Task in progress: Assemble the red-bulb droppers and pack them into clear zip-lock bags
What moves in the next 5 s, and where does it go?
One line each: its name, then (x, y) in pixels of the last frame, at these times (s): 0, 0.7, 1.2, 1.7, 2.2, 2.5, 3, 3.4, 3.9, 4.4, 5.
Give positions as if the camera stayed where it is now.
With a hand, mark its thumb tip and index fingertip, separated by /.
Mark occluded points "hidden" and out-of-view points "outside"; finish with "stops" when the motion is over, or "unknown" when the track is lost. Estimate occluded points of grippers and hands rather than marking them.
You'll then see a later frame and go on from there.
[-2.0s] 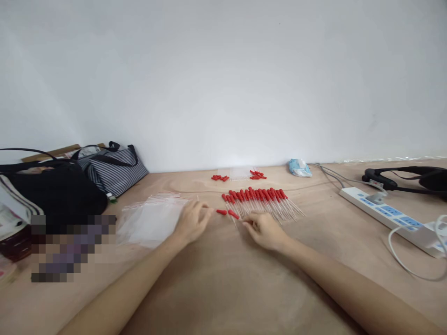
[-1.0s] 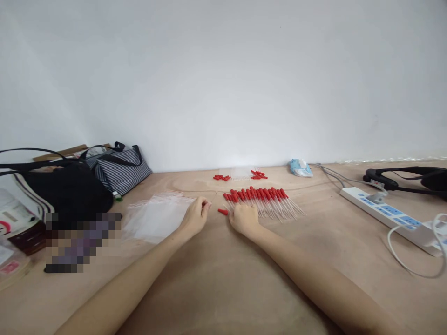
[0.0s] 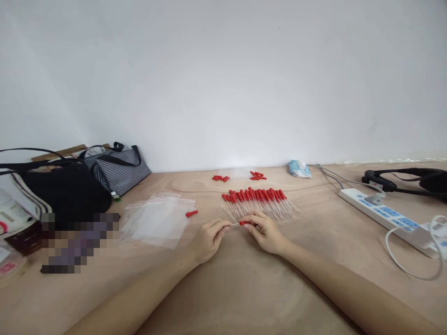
red rubber bulb: (245, 222) (246, 228) (244, 234) (241, 232) (216, 192) (218, 195) stops
clear dropper tube: (233, 224) (234, 228) (235, 233) (233, 232) (210, 199) (217, 206) stops
red rubber bulb: (191, 213) (191, 213) (191, 213) (191, 213) (191, 213) (191, 213) (205, 200) (198, 209) (225, 227) (224, 229) (225, 237)
clear dropper tube: (228, 213) (228, 213) (228, 213) (228, 213) (228, 213) (229, 212) (232, 214) (249, 220) (238, 224) (236, 229) (236, 237)
left hand: (227, 228)/(234, 227) (228, 232)/(238, 229) (227, 236)/(237, 234) (229, 235)/(237, 232) (210, 202)/(211, 204) (219, 202)/(217, 200) (209, 204)/(210, 204) (201, 212)/(202, 214) (225, 230)/(231, 229) (226, 231)/(229, 234) (229, 238)/(230, 243)
right hand: (247, 225)/(239, 224) (242, 231)/(239, 233) (241, 237)/(238, 238) (238, 235)/(236, 237) (244, 223)/(242, 223) (231, 218)/(235, 217) (240, 220)/(240, 223) (252, 221)/(249, 223) (248, 229)/(241, 229) (243, 234)/(238, 234) (245, 238)/(242, 241)

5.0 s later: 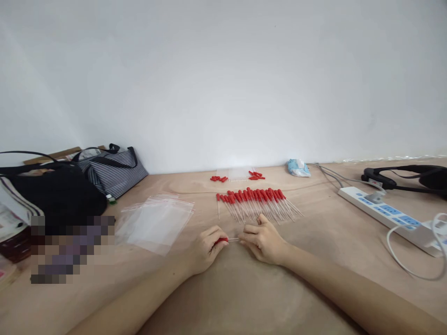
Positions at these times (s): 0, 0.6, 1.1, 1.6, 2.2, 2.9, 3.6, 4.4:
red rubber bulb: (223, 240) (221, 229) (210, 197) stops
clear dropper tube: (235, 239) (231, 231) (212, 213) stops
clear zip-lock bag: (162, 224) (162, 224) (162, 224) (162, 224) (167, 218) (221, 253) (227, 252) (225, 251)
left hand: (227, 240)/(228, 246) (225, 232)/(225, 230) (220, 203)/(214, 199) (208, 202)/(206, 198) (179, 220)/(185, 215) (224, 279)/(234, 250) (220, 264)/(230, 244) (220, 265)/(228, 245)
right hand: (243, 240)/(241, 244) (235, 233)/(232, 239) (248, 232)/(244, 229) (251, 233)/(247, 232) (251, 234)/(247, 234) (254, 261)/(247, 249) (253, 250)/(249, 249) (252, 202)/(246, 190)

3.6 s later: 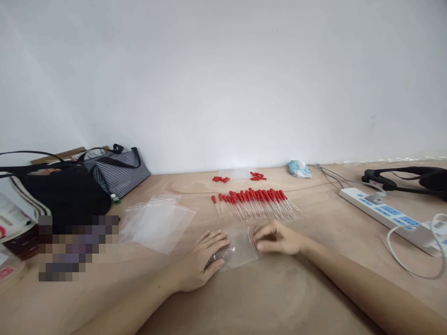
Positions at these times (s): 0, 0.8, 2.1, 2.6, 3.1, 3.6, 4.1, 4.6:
red-bulb dropper: hidden (246, 192) (238, 248) (238, 249) (239, 250) (238, 251) (240, 249) (244, 247)
red-bulb dropper: hidden hidden hidden hidden (240, 204) (239, 203) (280, 225) (251, 236)
left hand: (224, 262)/(233, 243) (223, 263)/(231, 244) (224, 261)/(230, 247) (215, 264)/(221, 256) (215, 261)/(213, 259) (215, 263)/(213, 259) (217, 261)/(223, 247) (221, 260)/(227, 241)
right hand: (256, 249)/(252, 248) (255, 202)/(248, 190) (256, 227)/(254, 232) (235, 204)/(236, 196) (250, 200)/(245, 197) (246, 204)/(241, 206) (284, 227)/(278, 229) (256, 239)/(257, 238)

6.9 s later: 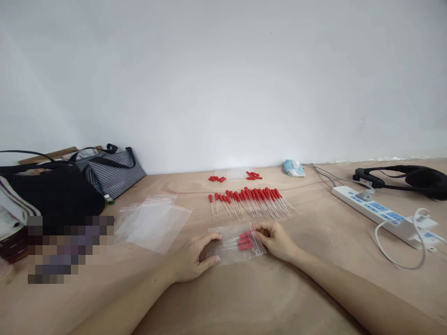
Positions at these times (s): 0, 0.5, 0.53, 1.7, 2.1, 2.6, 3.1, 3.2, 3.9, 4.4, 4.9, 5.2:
red-bulb dropper: hidden (252, 197) (250, 196) (267, 218) (265, 222) (240, 234) (235, 234) (235, 235) (236, 235) (235, 231) stops
red-bulb dropper: hidden hidden hidden hidden hidden hidden hidden hidden (253, 194) (273, 215) (268, 222) (265, 225)
left hand: (217, 259)/(222, 240) (217, 259)/(224, 244) (218, 259)/(224, 244) (218, 258)/(222, 247) (216, 258)/(222, 243) (217, 258)/(223, 241) (217, 259)/(223, 242) (216, 259)/(224, 242) (216, 258)/(227, 248) (217, 257)/(229, 243) stops
right hand: (251, 234)/(249, 238) (251, 195)/(250, 195) (250, 192)/(249, 191) (276, 209)/(277, 214) (274, 214)/(275, 219) (248, 229)/(252, 226) (252, 217)/(255, 225) (254, 206)/(255, 209) (251, 185)/(251, 189) (276, 211)/(279, 208) (271, 218)/(273, 218) (266, 223)/(271, 223)

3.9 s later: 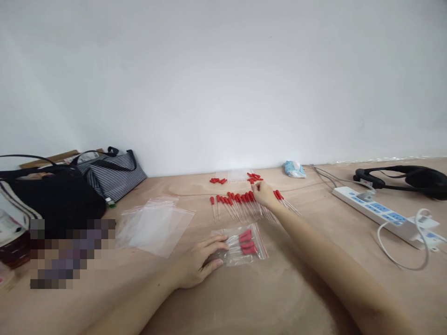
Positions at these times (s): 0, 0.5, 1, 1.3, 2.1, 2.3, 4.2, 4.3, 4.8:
clear zip-lock bag: (239, 246) (241, 244) (240, 244) (240, 245) (241, 246) (236, 254) (193, 217) stops
clear zip-lock bag: hidden (164, 229) (164, 229) (164, 229) (164, 229) (164, 229) (159, 217) (166, 211) (248, 252)
red-bulb dropper: (242, 252) (244, 251) (244, 251) (245, 255) (246, 253) (243, 261) (204, 210) stops
red-bulb dropper: (241, 247) (242, 246) (242, 246) (243, 249) (244, 249) (241, 255) (201, 211) stops
red-bulb dropper: (240, 241) (240, 237) (240, 237) (240, 237) (241, 240) (237, 243) (193, 211) stops
red-bulb dropper: (239, 237) (239, 233) (239, 233) (239, 233) (239, 235) (236, 238) (190, 211) stops
red-bulb dropper: (255, 195) (277, 217) (272, 224) (268, 227) (243, 245) (240, 249) (197, 211) stops
left hand: (220, 261)/(230, 250) (221, 260)/(232, 245) (220, 260)/(232, 244) (221, 261)/(232, 242) (223, 265)/(232, 244) (229, 275)/(243, 260) (160, 209)/(161, 210) (169, 207)/(172, 205) (236, 269)/(246, 245)
right hand: (253, 186)/(253, 190) (279, 213)/(282, 210) (274, 219)/(276, 219) (269, 225)/(274, 224) (255, 232)/(258, 241) (250, 247)/(251, 241) (263, 229)/(262, 230) (267, 214)/(264, 216) (255, 190)/(256, 191)

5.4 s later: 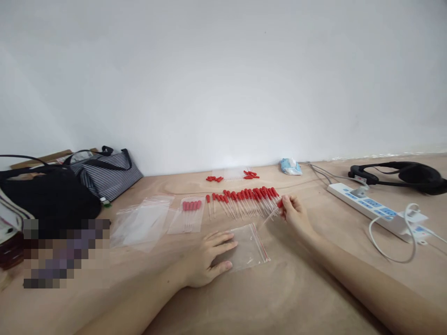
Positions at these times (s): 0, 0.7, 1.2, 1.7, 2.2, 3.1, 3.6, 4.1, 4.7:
red-bulb dropper: (276, 209) (248, 239) (240, 246) stops
red-bulb dropper: hidden hidden hidden (263, 193) (277, 212) (243, 245) (241, 249) stops
red-bulb dropper: hidden hidden hidden hidden hidden hidden (271, 196) (276, 208) (254, 230)
left hand: (230, 265)/(239, 245) (230, 265)/(237, 239) (230, 263)/(240, 243) (226, 265)/(236, 248) (225, 258)/(237, 247) stops
right hand: (282, 194)/(282, 202) (257, 234)/(258, 231) (254, 228)/(256, 230) (259, 195)/(260, 188) (277, 207)/(280, 198) (254, 243)/(255, 251) (266, 195)/(270, 192) (272, 199)/(277, 185) (255, 228)/(260, 228)

